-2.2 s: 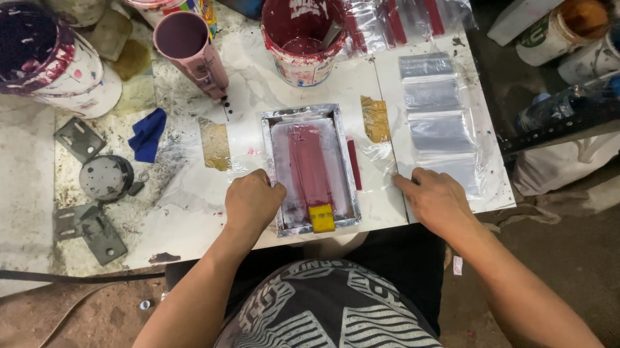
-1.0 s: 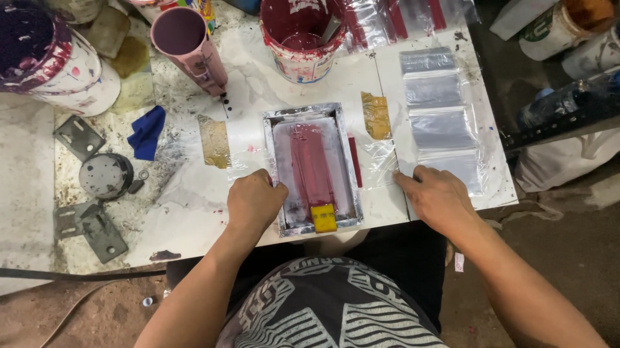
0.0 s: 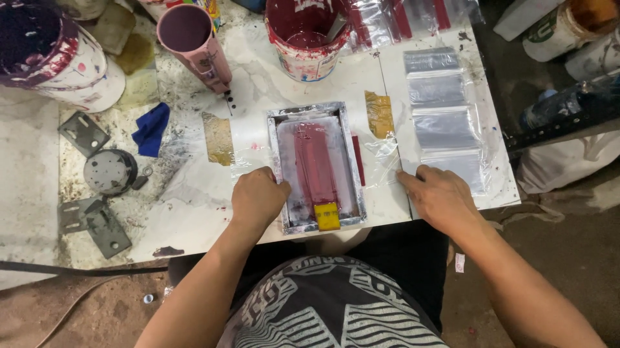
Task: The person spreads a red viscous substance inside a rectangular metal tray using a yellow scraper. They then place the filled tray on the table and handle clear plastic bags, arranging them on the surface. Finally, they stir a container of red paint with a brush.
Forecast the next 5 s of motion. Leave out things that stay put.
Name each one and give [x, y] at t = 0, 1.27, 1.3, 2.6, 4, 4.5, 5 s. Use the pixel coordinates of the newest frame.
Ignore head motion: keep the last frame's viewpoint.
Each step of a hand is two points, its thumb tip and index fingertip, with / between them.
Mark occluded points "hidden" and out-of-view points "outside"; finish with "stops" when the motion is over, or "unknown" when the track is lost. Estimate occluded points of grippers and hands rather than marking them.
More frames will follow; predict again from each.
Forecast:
yellow scraper: [326, 216] [316, 141] [313, 136] [329, 187] [300, 140] [320, 209] [315, 216]
left hand: [280, 188]/[274, 193] [286, 199]/[275, 156] [286, 201]/[275, 156] [286, 213]/[275, 159] stops
right hand: [412, 186]/[400, 177] [330, 146]/[330, 138] [328, 141]/[327, 131] [337, 183]/[336, 181] [309, 137]/[310, 134] [336, 213]/[336, 211] [333, 216]/[337, 218]

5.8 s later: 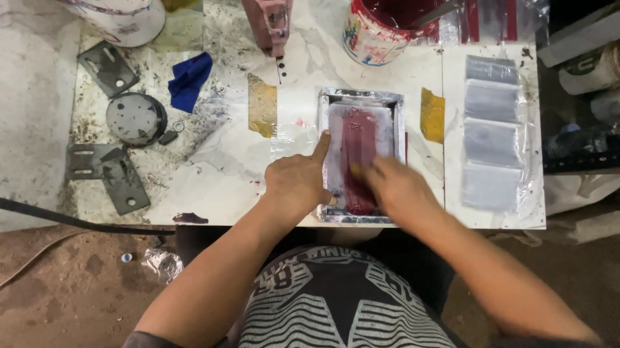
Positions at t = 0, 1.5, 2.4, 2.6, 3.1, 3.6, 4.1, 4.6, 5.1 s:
yellow scraper: [357, 170] [359, 113] [363, 144] [357, 115] [362, 192] [367, 133] [360, 185] [363, 206] [364, 206]
right hand: [367, 179]/[366, 177] [365, 115]/[363, 110] [371, 148]/[372, 139] [361, 118]/[361, 113] [369, 195]/[369, 195] [372, 136]/[374, 127] [368, 196]/[368, 195] [362, 221]/[360, 215] [361, 221]/[359, 212]

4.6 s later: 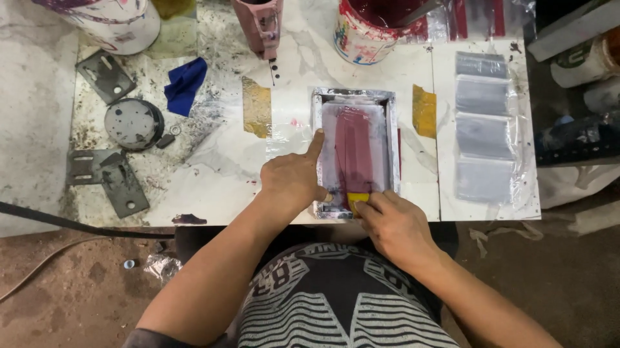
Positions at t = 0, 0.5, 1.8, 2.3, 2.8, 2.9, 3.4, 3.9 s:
yellow scraper: [358, 201] [359, 201] [355, 157] [359, 202] stops
left hand: [324, 198]/[318, 139] [324, 198]/[319, 140] [326, 196]/[319, 139] [327, 199]/[319, 139] [326, 198]/[320, 139] [326, 197]/[319, 138] [331, 172]/[321, 134] [333, 160]/[319, 135]
right hand: [358, 216]/[355, 210] [357, 216]/[355, 207] [363, 165]/[361, 163] [362, 217]/[358, 212] [362, 231]/[367, 205] [387, 213]/[397, 189] [440, 185]/[434, 173] [439, 187]/[436, 173]

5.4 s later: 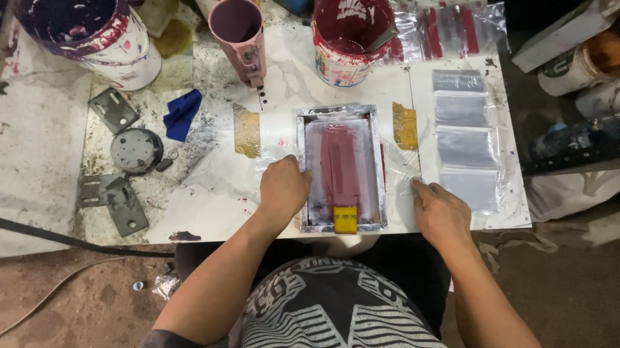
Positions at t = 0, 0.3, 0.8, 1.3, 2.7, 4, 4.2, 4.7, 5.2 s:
rectangular metal screen frame: [341, 169] [340, 165] [295, 165] [294, 170] [301, 174] stops
yellow scraper: [345, 219] [345, 219] [345, 219] [345, 219] [345, 219] [345, 219] [345, 219] [304, 222] [305, 216]
left hand: [306, 176]/[295, 176] [301, 172]/[291, 169] [259, 172]/[247, 172] [256, 175]/[247, 176] [262, 178]/[254, 178] [267, 182]/[257, 182] [269, 181]/[257, 181] [276, 206]/[264, 171] [282, 221]/[265, 176]
right hand: [420, 196]/[414, 185] [423, 194]/[417, 185] [423, 192]/[419, 180] [425, 188]/[426, 172] [412, 192]/[414, 178] [373, 212]/[371, 200] [322, 241]/[315, 226] [303, 241]/[298, 223] [310, 230]/[309, 220]

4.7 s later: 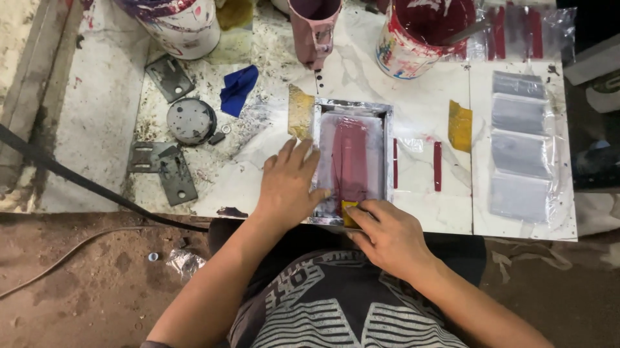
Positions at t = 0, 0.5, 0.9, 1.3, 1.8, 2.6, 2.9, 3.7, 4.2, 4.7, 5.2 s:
yellow scraper: [351, 212] [348, 206] [353, 197] [353, 131] [350, 151] [344, 112] [342, 159] [348, 132] [349, 173] stops
left hand: [326, 192]/[317, 156] [331, 208]/[317, 161] [324, 223]/[316, 161] stops
right hand: [350, 230]/[348, 212] [357, 220]/[355, 210] [357, 200]/[361, 193] [360, 137]/[361, 127] [356, 164]/[356, 164] [352, 116]/[353, 113] [351, 164]/[355, 165] [356, 139]/[357, 131] [361, 174]/[360, 171] [360, 184]/[358, 179] [364, 176]/[361, 168]

